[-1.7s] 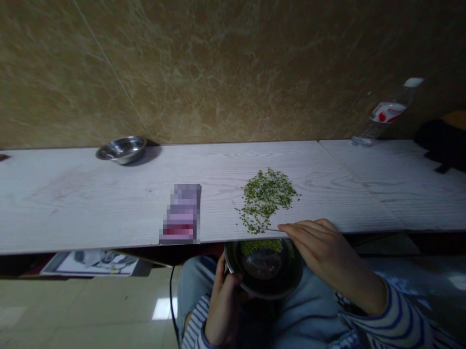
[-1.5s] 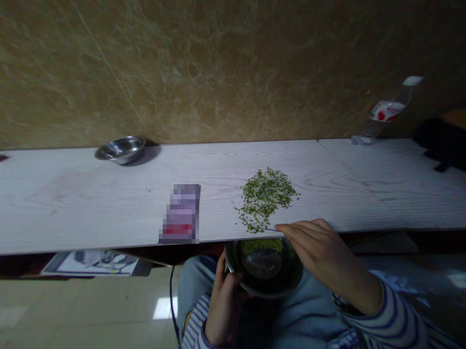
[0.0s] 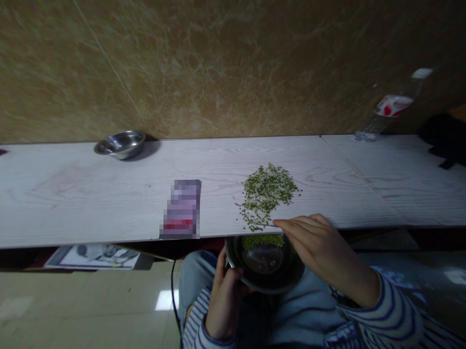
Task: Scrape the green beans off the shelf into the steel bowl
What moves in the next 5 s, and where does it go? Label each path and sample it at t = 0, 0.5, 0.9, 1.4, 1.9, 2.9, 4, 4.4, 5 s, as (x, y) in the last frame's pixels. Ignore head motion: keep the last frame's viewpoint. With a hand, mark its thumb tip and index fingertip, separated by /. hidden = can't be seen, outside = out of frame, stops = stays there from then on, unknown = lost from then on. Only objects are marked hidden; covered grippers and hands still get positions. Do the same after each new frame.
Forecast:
small metal knife: (270, 225) (265, 228) (265, 228) (265, 217) (264, 223) (265, 209) (256, 217) (258, 217) (254, 216)
left hand: (241, 263)/(231, 241) (241, 265)/(231, 241) (240, 265)/(229, 241) (239, 267)/(229, 242) (237, 266)/(228, 242) (236, 267)/(227, 243) (232, 267)/(222, 243) stops
right hand: (289, 233)/(273, 224) (285, 238)/(269, 228) (285, 237)/(270, 227) (281, 222)/(267, 213) (280, 227)/(266, 218) (281, 214)/(269, 205) (273, 226)/(258, 217) (275, 223)/(262, 213) (269, 222)/(257, 212)

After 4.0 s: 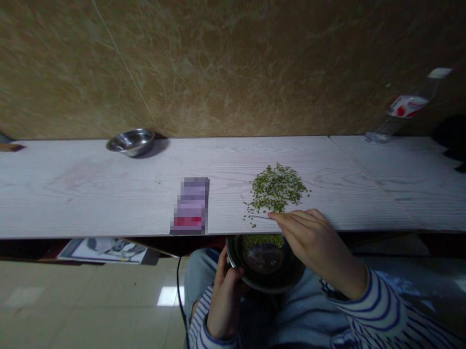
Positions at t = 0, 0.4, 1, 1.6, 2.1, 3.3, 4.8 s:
large steel bowl: (266, 261) (266, 260) (265, 260) (263, 260) (262, 260) (252, 257) (258, 257)
small metal knife: (266, 216) (267, 216) (263, 215) (262, 207) (260, 210) (251, 201) (259, 210)
left hand: (240, 265)/(229, 241) (240, 265)/(231, 242) (240, 265)/(229, 241) (237, 265)/(227, 241) (236, 264)/(225, 242) (227, 262)/(218, 239) (233, 262)/(226, 239)
right hand: (283, 225)/(267, 216) (284, 223)/(271, 212) (279, 222)/(266, 211) (276, 214)/(265, 203) (274, 216)/(263, 206) (264, 207)/(252, 199) (276, 211)/(262, 205)

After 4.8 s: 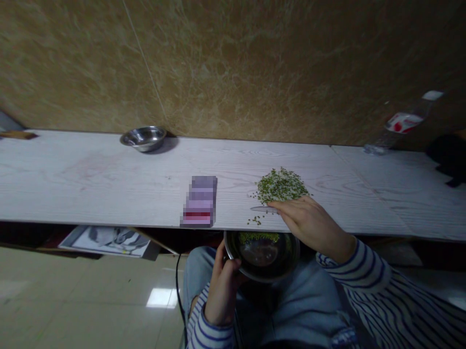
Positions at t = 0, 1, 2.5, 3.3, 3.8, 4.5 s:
large steel bowl: (261, 253) (270, 257) (264, 255) (248, 253) (247, 261) (268, 261)
small metal knife: (265, 208) (280, 208) (265, 216) (246, 213) (251, 236) (312, 214)
pile of green beans: (281, 187) (282, 188) (284, 189) (292, 191) stops
left hand: (238, 256)/(231, 235) (248, 258)/(238, 237) (242, 258)/(233, 238) (225, 261)/(218, 242) (228, 273)/(217, 253) (248, 273)/(234, 249)
right hand: (281, 210)/(268, 204) (296, 215)/(284, 205) (278, 223)/(265, 213) (260, 217)/(245, 211) (265, 235)/(251, 234) (328, 220)/(313, 209)

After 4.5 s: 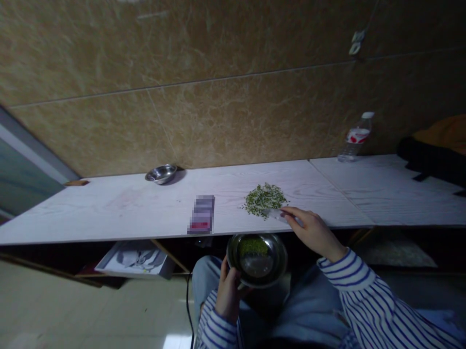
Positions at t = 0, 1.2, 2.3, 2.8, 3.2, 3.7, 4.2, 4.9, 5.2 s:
large steel bowl: (257, 259) (260, 257) (260, 258) (263, 256) (267, 256) stops
small metal knife: (277, 213) (267, 213) (260, 207) (262, 213) (268, 215) (282, 219) (271, 218) (271, 219) (266, 219)
left hand: (239, 268)/(231, 253) (241, 258)/(234, 248) (242, 258)/(235, 247) (246, 257)/(238, 246) (249, 260)/(242, 246) stops
right hand: (288, 216)/(279, 210) (276, 213)/(267, 209) (269, 206)/(262, 205) (272, 213)/(264, 213) (278, 216)/(270, 215) (291, 219)/(282, 217) (283, 219)/(274, 217) (282, 219)/(273, 217) (277, 218)/(268, 216)

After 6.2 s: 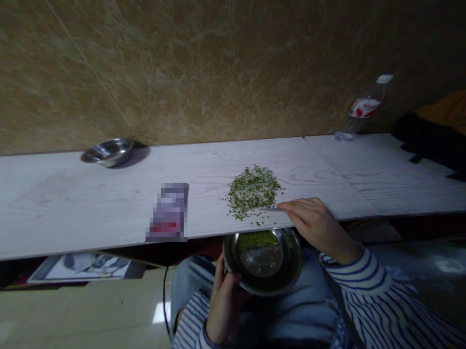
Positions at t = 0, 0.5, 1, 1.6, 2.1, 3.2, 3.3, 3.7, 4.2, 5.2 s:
large steel bowl: (262, 261) (266, 260) (268, 262) (265, 261) (260, 261) (252, 261) (252, 261) (251, 261) (250, 261) (238, 259)
small metal knife: (272, 208) (275, 218) (269, 212) (266, 221) (256, 229) (252, 214) (251, 214) (247, 216) (244, 217) (233, 219)
left hand: (238, 269)/(230, 245) (244, 268)/(234, 244) (243, 270)/(234, 245) (241, 270)/(232, 246) (237, 271)/(228, 246) (229, 271)/(220, 247) (230, 271)/(220, 248) (229, 271)/(220, 246) (227, 270)/(219, 246) (215, 269)/(206, 246)
right hand: (290, 212)/(276, 208) (292, 221)/(279, 217) (287, 218)/(274, 215) (283, 227)/(270, 223) (273, 234)/(259, 228) (264, 218)/(253, 209) (264, 219)/(252, 211) (259, 221)/(246, 213) (257, 221)/(244, 213) (248, 222)/(234, 217)

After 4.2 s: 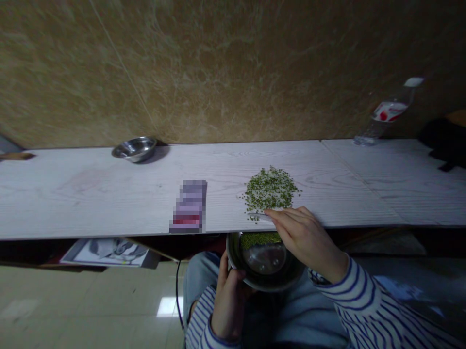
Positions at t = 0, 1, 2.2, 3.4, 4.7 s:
large steel bowl: (266, 259) (254, 257) (247, 260) (259, 260) (269, 260)
small metal knife: (262, 215) (252, 217) (245, 236) (262, 197) (268, 204)
left hand: (244, 265)/(235, 243) (232, 263)/(222, 242) (223, 268)/(214, 244) (234, 265)/(225, 244) (245, 263)/(233, 240)
right hand: (276, 220)/(263, 211) (266, 221)/(253, 215) (260, 238)/(248, 236) (271, 202)/(264, 193) (283, 207)/(270, 202)

